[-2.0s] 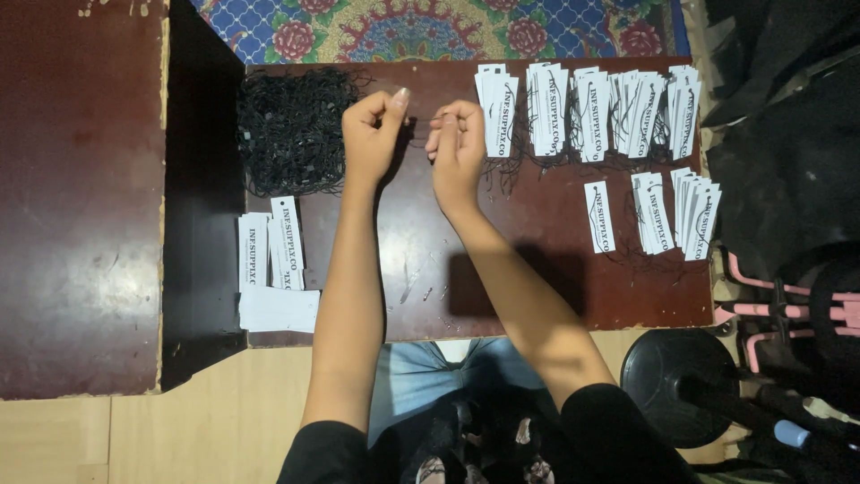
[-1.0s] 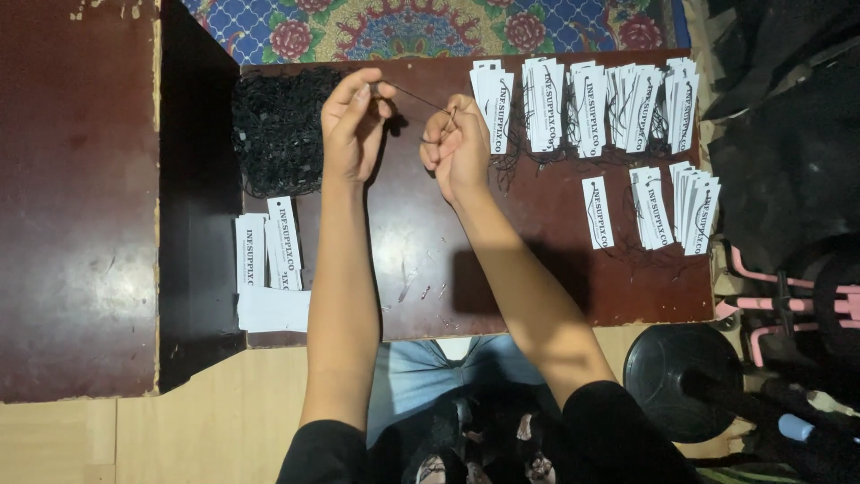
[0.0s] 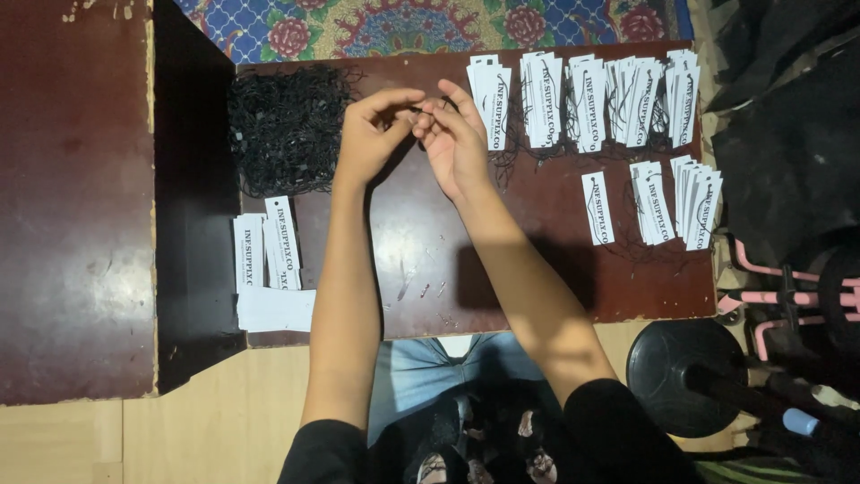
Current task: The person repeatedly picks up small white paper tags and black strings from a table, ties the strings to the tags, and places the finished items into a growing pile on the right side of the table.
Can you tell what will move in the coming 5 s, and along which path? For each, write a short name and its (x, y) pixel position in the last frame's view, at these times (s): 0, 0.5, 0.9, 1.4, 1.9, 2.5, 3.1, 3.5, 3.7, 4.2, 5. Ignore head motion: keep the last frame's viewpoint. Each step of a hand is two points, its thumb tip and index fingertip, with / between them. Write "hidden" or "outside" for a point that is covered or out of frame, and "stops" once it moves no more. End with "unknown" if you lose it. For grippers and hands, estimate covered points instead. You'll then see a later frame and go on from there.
black string loop: (419, 113) (421, 111) (411, 108) (401, 112) (406, 116) (407, 108) (407, 98) (409, 100) (411, 99) (415, 101) (412, 108)
white paper tag: (281, 241) (281, 241) (281, 241) (281, 241) (283, 246) (366, 155) (431, 134) (431, 134) (432, 130) (435, 130) (435, 122)
left hand: (416, 115)/(421, 95) (417, 112)/(419, 105) (400, 96)/(404, 95) (374, 82)/(374, 84) (385, 86)/(388, 87) (405, 101)/(399, 80) (402, 88)/(407, 86) (406, 93)/(411, 85) (408, 95)/(410, 81) (413, 99)/(412, 81) (417, 102)/(411, 73)
right hand: (432, 109)/(441, 84) (434, 108)/(442, 84) (431, 112)/(437, 84) (360, 157)/(361, 164) (287, 252)/(292, 205) (364, 137)/(359, 121) (432, 115)/(441, 97) (428, 115)/(431, 92) (430, 112)/(433, 89) (433, 109)/(445, 82) (432, 116)/(437, 86)

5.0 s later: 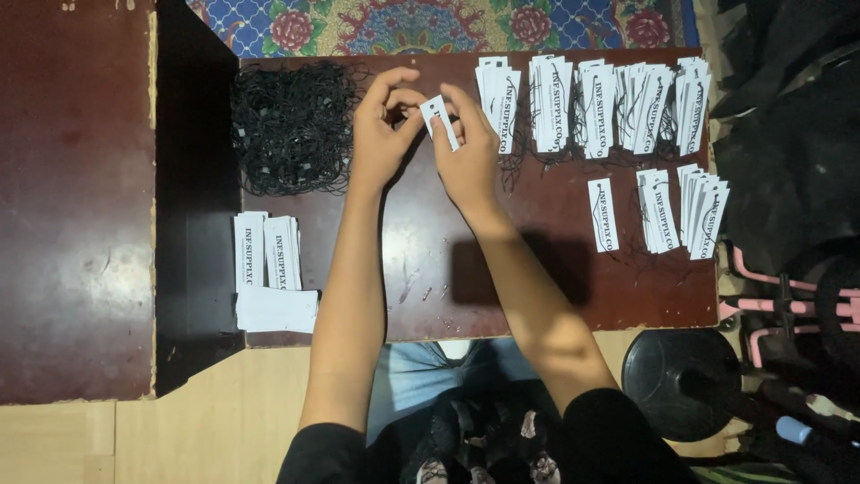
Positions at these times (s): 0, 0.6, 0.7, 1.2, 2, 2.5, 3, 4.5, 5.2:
white paper tag: (441, 126) (437, 140) (437, 139) (428, 131) (428, 124) (431, 125) (493, 157) (604, 211) (604, 211)
left hand: (423, 105)/(418, 77) (424, 107)/(427, 86) (430, 108)/(432, 89) (414, 97)/(414, 86) (410, 90)/(406, 84) (410, 88)/(407, 88) (404, 83)/(402, 81) (310, 84)/(347, 84) (306, 90)/(347, 88)
right hand: (438, 120)/(443, 89) (442, 115)/(438, 97) (442, 114)/(440, 98) (442, 124)/(436, 131) (419, 132)/(440, 127) (424, 138)/(437, 125) (493, 170)/(500, 156) (444, 196)/(450, 189) (383, 152)/(386, 140)

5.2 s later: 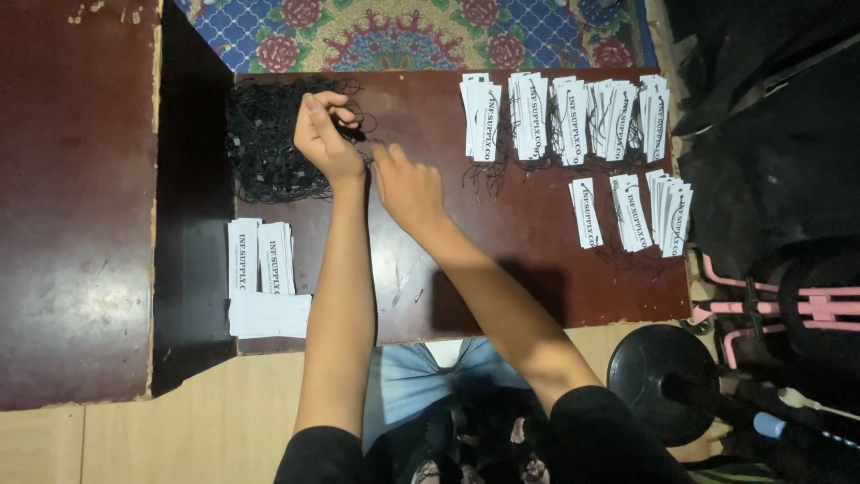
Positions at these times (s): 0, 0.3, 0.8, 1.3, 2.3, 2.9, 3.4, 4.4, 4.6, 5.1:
black string loop: (367, 152) (371, 154) (402, 132) (418, 136) (424, 143) (423, 118) (408, 120) (401, 135) (387, 140) (381, 148)
left hand: (309, 102)/(346, 102) (315, 100)/(350, 103) (395, 100)/(403, 109) (411, 113)/(404, 132) (397, 101)/(383, 111) (415, 110)/(428, 116) (408, 108)/(418, 103) (405, 106)/(415, 112) (386, 101)/(395, 107) (383, 99)/(392, 101)
right hand: (376, 163)/(379, 152) (381, 156)/(385, 156) (407, 145)/(401, 129) (442, 128)/(437, 115) (476, 127)/(450, 116) (445, 132)/(427, 123) (424, 130)/(415, 129) (405, 143)/(401, 148) (383, 167)/(376, 172) (390, 204)/(377, 212)

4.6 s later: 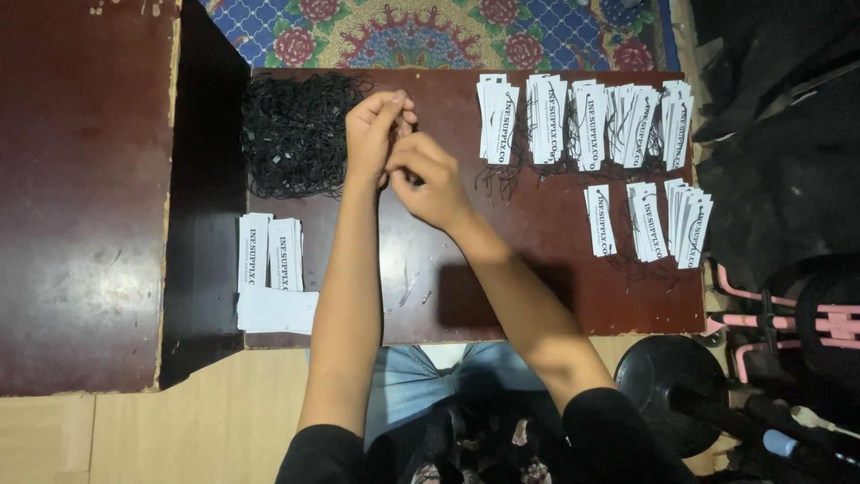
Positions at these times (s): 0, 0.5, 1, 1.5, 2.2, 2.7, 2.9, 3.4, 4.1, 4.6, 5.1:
black string loop: (399, 136) (393, 143) (410, 146) (425, 123) (429, 127) (424, 123) (426, 120) (433, 113) (436, 126) stops
white paper tag: (285, 257) (285, 257) (285, 257) (285, 257) (285, 257) (283, 252) (301, 191) (446, 155) (449, 152) (448, 140) (450, 139)
left hand: (399, 95)/(408, 102) (396, 94)/(406, 96) (421, 105)/(422, 101) (437, 114)/(438, 112) (438, 117)/(441, 118) (436, 112)/(439, 114) (436, 110)/(437, 109) (435, 109)/(440, 109) (436, 122)/(444, 115) stops
right hand: (394, 163)/(387, 167) (400, 200)/(386, 208) (426, 138)/(414, 137) (301, 241)/(297, 224) (295, 228)/(286, 217) (295, 216)/(280, 200) (312, 186)/(309, 168) (452, 145)/(445, 102) (451, 134)/(447, 109) (438, 135)/(441, 106) (444, 131)/(445, 115)

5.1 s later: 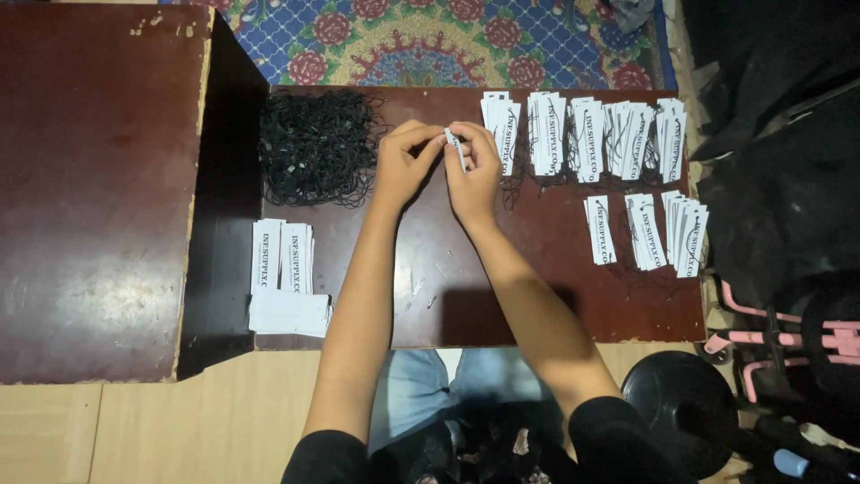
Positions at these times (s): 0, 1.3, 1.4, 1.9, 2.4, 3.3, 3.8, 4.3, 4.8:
black string loop: (443, 137) (440, 139) (439, 140) (438, 141) (439, 139) (435, 130) (426, 131) (423, 126) hidden
white paper tag: (457, 152) (448, 152) (448, 152) (448, 151) (448, 152) (429, 158) (427, 147) (435, 142) (566, 186)
left hand: (446, 137)/(451, 131) (442, 139)/(450, 134) (443, 140)/(450, 134) (445, 145)/(452, 140) (442, 142)/(449, 133) (422, 123)/(428, 128) (413, 116)/(417, 116) (413, 114)/(416, 110) (426, 111)/(434, 123)
right hand: (451, 146)/(452, 130) (451, 144)/(450, 131) (450, 144)/(449, 132) (448, 144)/(449, 132) (448, 145)/(449, 133) (456, 144)/(456, 153) (445, 148)/(447, 145) (427, 160)/(440, 151) (555, 205)/(568, 200)

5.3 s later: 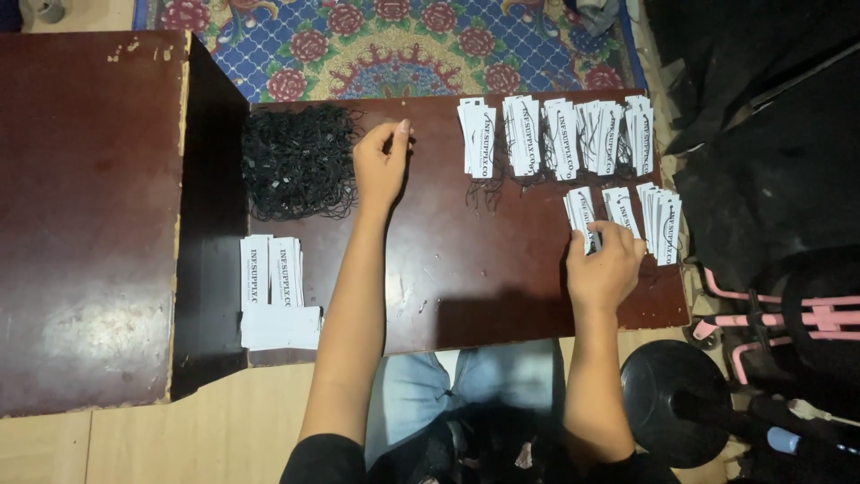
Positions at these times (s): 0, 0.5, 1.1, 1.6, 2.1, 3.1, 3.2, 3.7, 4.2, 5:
black string loop: hidden hidden hidden hidden hidden (371, 161) (371, 161) (377, 156) (418, 154) (432, 153)
left hand: (406, 123)/(413, 135) (395, 118)/(406, 127) (392, 116)/(404, 127) (390, 114)/(402, 126) (389, 115)/(401, 126) (310, 116)/(332, 124) (313, 115)/(335, 123) (339, 119)/(357, 129) (402, 137)/(395, 153) (430, 146)/(438, 150)
right hand: (578, 237)/(591, 233) (504, 201)/(511, 201) (583, 221)/(598, 218) (568, 224)/(581, 225) (568, 221)/(577, 224) (403, 189)/(398, 166) (392, 186)/(374, 168) (384, 164)/(388, 172) (452, 133)/(448, 129) (446, 132)/(445, 124)

